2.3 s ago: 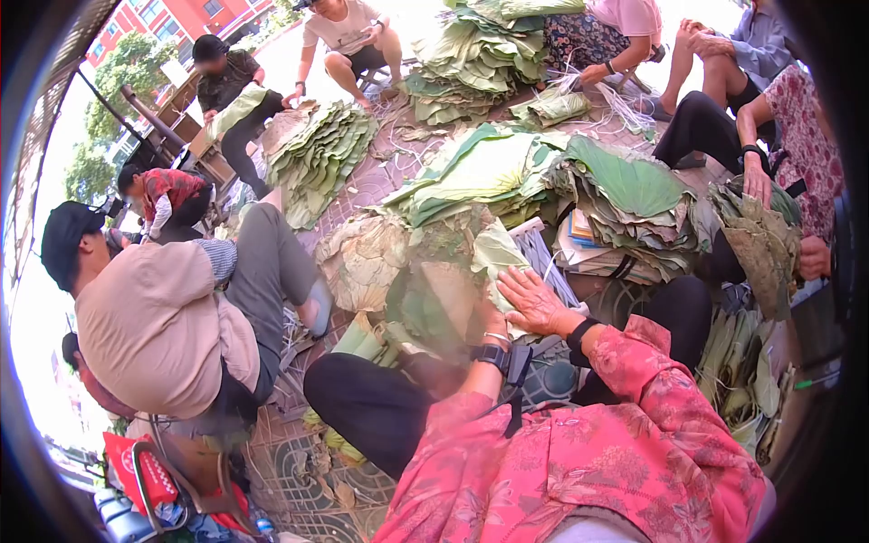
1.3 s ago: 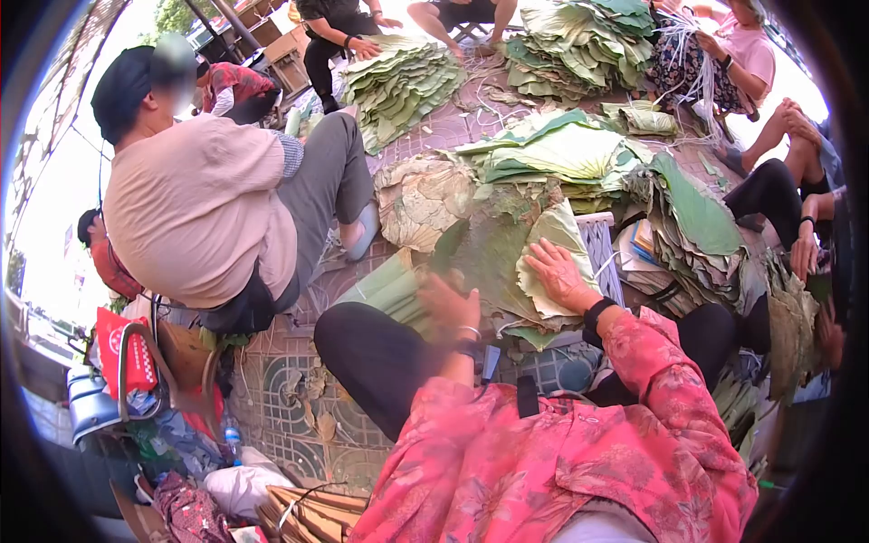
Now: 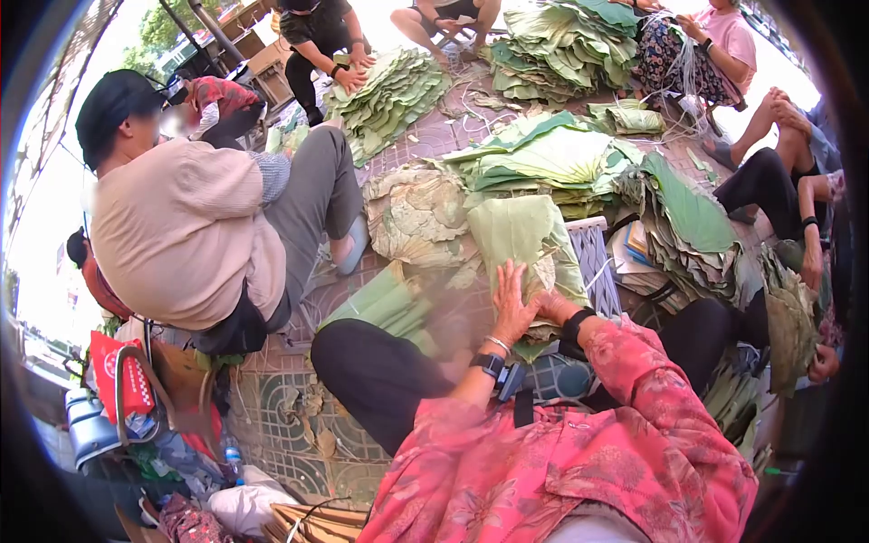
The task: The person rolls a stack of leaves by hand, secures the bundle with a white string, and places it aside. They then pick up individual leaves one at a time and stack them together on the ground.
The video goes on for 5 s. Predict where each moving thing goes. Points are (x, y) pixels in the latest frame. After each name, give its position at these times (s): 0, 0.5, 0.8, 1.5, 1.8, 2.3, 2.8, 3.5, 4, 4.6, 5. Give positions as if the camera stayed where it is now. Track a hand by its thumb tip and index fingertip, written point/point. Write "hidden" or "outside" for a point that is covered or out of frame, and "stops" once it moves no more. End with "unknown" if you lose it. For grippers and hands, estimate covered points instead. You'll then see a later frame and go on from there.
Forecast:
stack of green lotus leaves: (527, 255) (522, 256) (528, 258) (521, 263) (521, 264) (538, 269) (526, 265) (528, 263) (555, 274) (521, 276) (516, 282)
left hand: (546, 294)/(521, 265) (546, 302)/(524, 276) (552, 307)/(530, 277) (536, 298)/(526, 268) (539, 296)/(529, 268) (559, 301)/(547, 270) (543, 308)/(543, 297) (506, 282)/(497, 271) (566, 314)/(527, 275) (484, 294)/(483, 289) (488, 293)/(493, 293)
right hand: (515, 306)/(516, 287) (557, 239)/(541, 244) (560, 227)/(560, 219) (541, 279)/(535, 255) (559, 269)/(567, 240) (575, 286)/(578, 272) (533, 320)/(542, 280) (524, 329)/(536, 285) (593, 310)/(602, 266) (627, 279)/(626, 264) (598, 322)/(603, 274)

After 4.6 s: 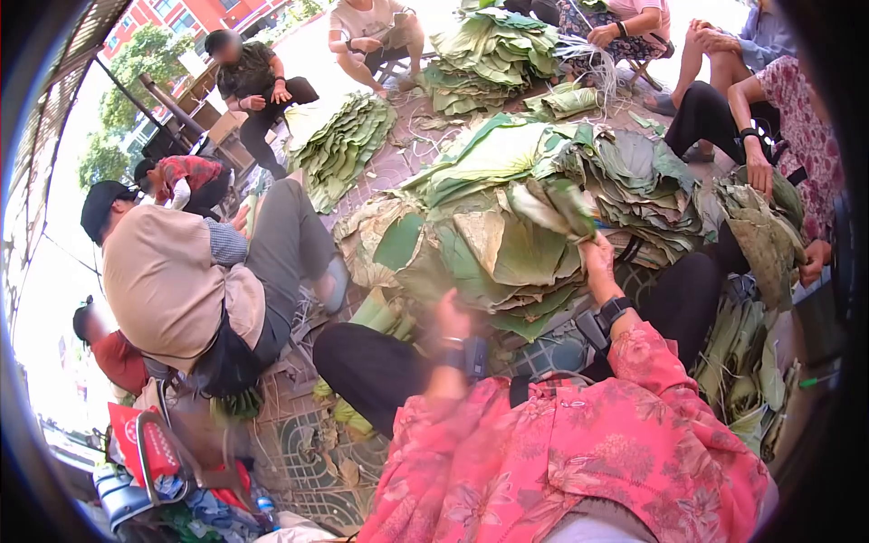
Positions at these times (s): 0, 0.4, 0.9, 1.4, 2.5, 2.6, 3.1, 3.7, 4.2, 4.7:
stack of green lotus leaves: (482, 269) (482, 276) (478, 282) (509, 253) (511, 255) (510, 254) (515, 251) (522, 250) (514, 243) (485, 252)
withered brownish lotus leaf: (527, 242) (533, 244) (516, 238) (588, 147) (629, 181) (629, 181) hidden hidden hidden hidden
left hand: (456, 294)/(455, 291) (458, 293)/(464, 292) (470, 289)/(473, 284) (484, 301)/(480, 299) (471, 294)/(473, 295) (469, 293)/(470, 294) (454, 284)/(407, 284) (518, 272)/(514, 248) (527, 280)/(504, 263) (510, 279)/(507, 270)
right hand: (580, 243)/(576, 230) (557, 286)/(548, 242) (551, 258)/(552, 257) (651, 119)/(647, 121) (596, 279)/(596, 287) (607, 263)/(611, 270) (593, 244)/(594, 243) (584, 224)/(584, 221) (585, 224)/(579, 220) (539, 281)/(521, 259)

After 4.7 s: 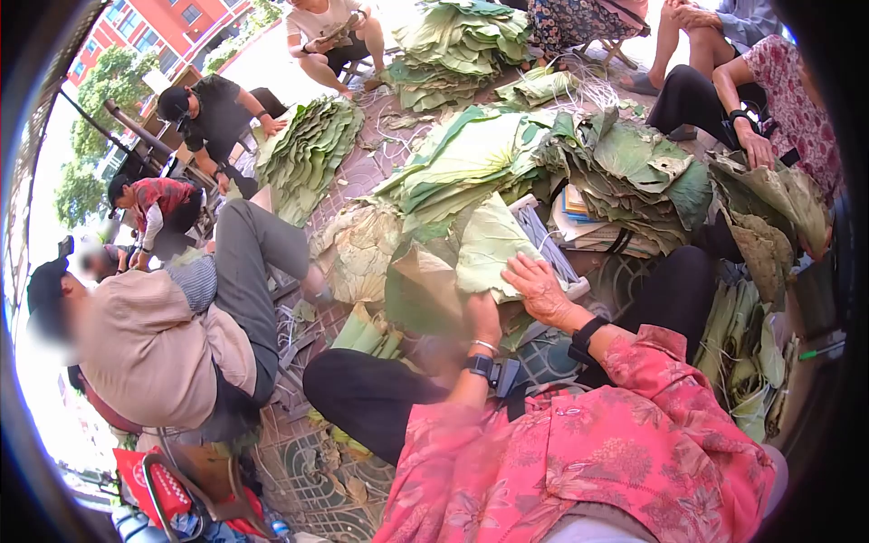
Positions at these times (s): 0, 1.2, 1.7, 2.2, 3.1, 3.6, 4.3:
stack of green lotus leaves: (468, 265) (459, 277) (456, 283) (468, 272) (474, 263) (476, 265) (482, 270)
left hand: (497, 290)/(493, 280) (471, 295)/(456, 284) (424, 337)/(429, 332) (432, 296)/(432, 288) (493, 296)/(474, 272) (495, 301)/(478, 275) (465, 304)/(455, 297)
right hand: (528, 291)/(507, 271) (478, 298)/(473, 268) (479, 301)/(465, 275) (471, 311)/(456, 288) (499, 256)/(492, 249) (483, 298)/(480, 269) (481, 284)/(484, 260)

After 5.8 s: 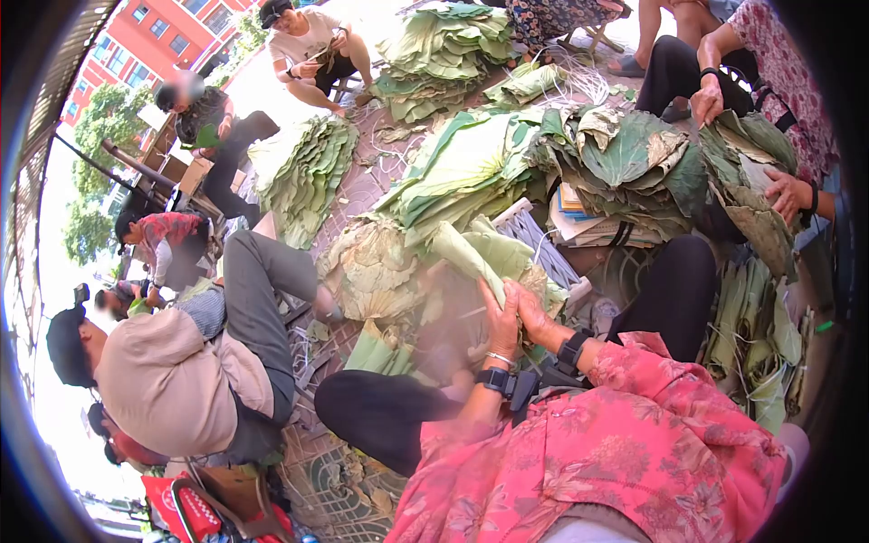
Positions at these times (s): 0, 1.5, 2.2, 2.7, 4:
stack of green lotus leaves: (494, 267) (513, 260) (512, 269) (504, 269) hidden
left hand: (507, 290)/(489, 273) (536, 276)/(529, 252) (546, 295)/(532, 268) (532, 297)/(519, 276) unknown
right hand: (509, 289)/(501, 284) (547, 297)/(553, 279) (553, 299)/(564, 261) (538, 304)/(549, 281) (562, 216)/(557, 235)

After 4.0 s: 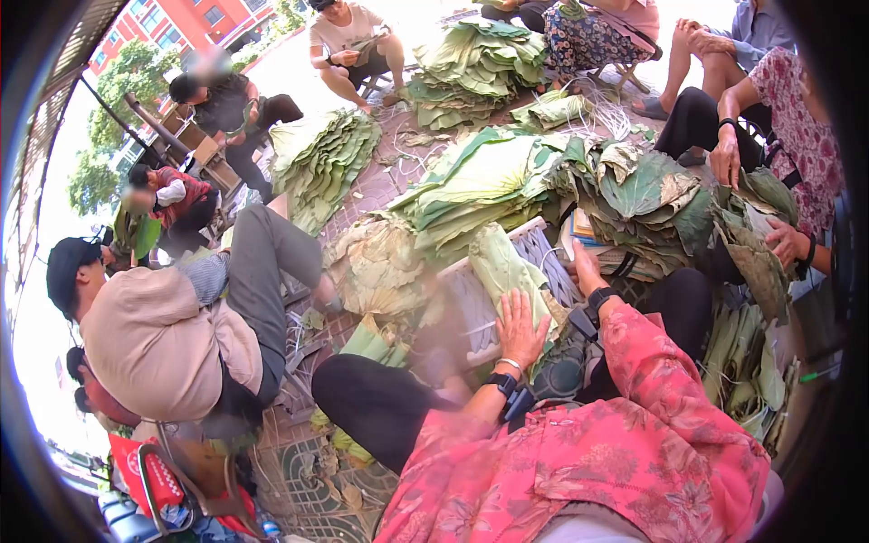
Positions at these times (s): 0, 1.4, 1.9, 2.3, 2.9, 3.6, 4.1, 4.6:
white string: hidden (508, 275) (515, 266) hidden hidden (528, 301) (524, 290) (519, 273)
right hand: (574, 239)/(566, 256) (506, 294)/(504, 291) (518, 282)/(511, 279) (508, 287)/(503, 280) (529, 288)/(529, 284) (580, 351)/(591, 328) (565, 310)/(559, 300) (524, 284)/(520, 279)

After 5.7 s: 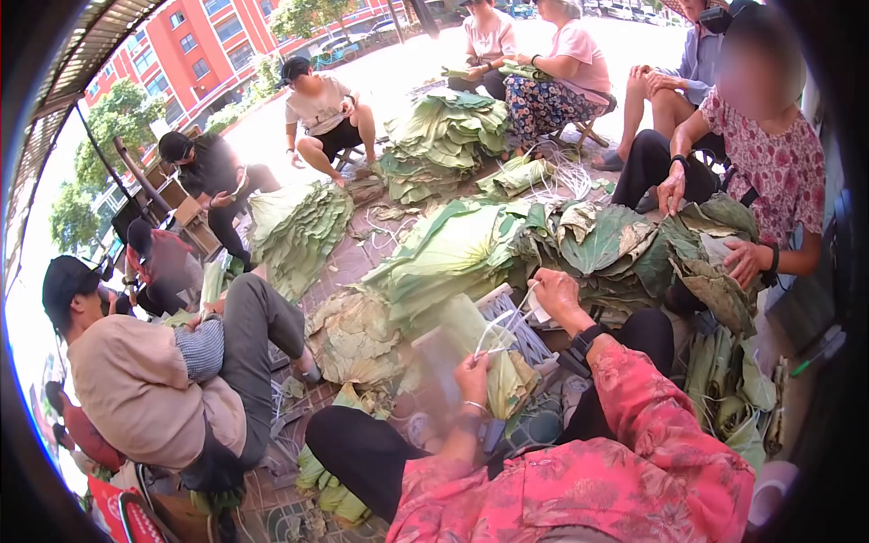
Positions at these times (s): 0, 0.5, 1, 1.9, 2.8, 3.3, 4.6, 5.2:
white string: (502, 330) (505, 337) (514, 334) (473, 286) (526, 344) (494, 326) (508, 332) (501, 348)
left hand: (486, 355)/(486, 352) (470, 358)/(466, 357) (474, 342)/(477, 346) (507, 349)/(511, 353) (505, 340)/(509, 343) (510, 343)/(511, 348) (498, 348)/(499, 343) (497, 348)/(503, 348)
right hand: (534, 280)/(541, 285) (570, 279)/(562, 292) (567, 286)/(561, 302) (491, 281)/(485, 269) (543, 319)/(546, 328) (493, 340)/(497, 337) (504, 346)/(508, 345) (506, 347)/(508, 346)

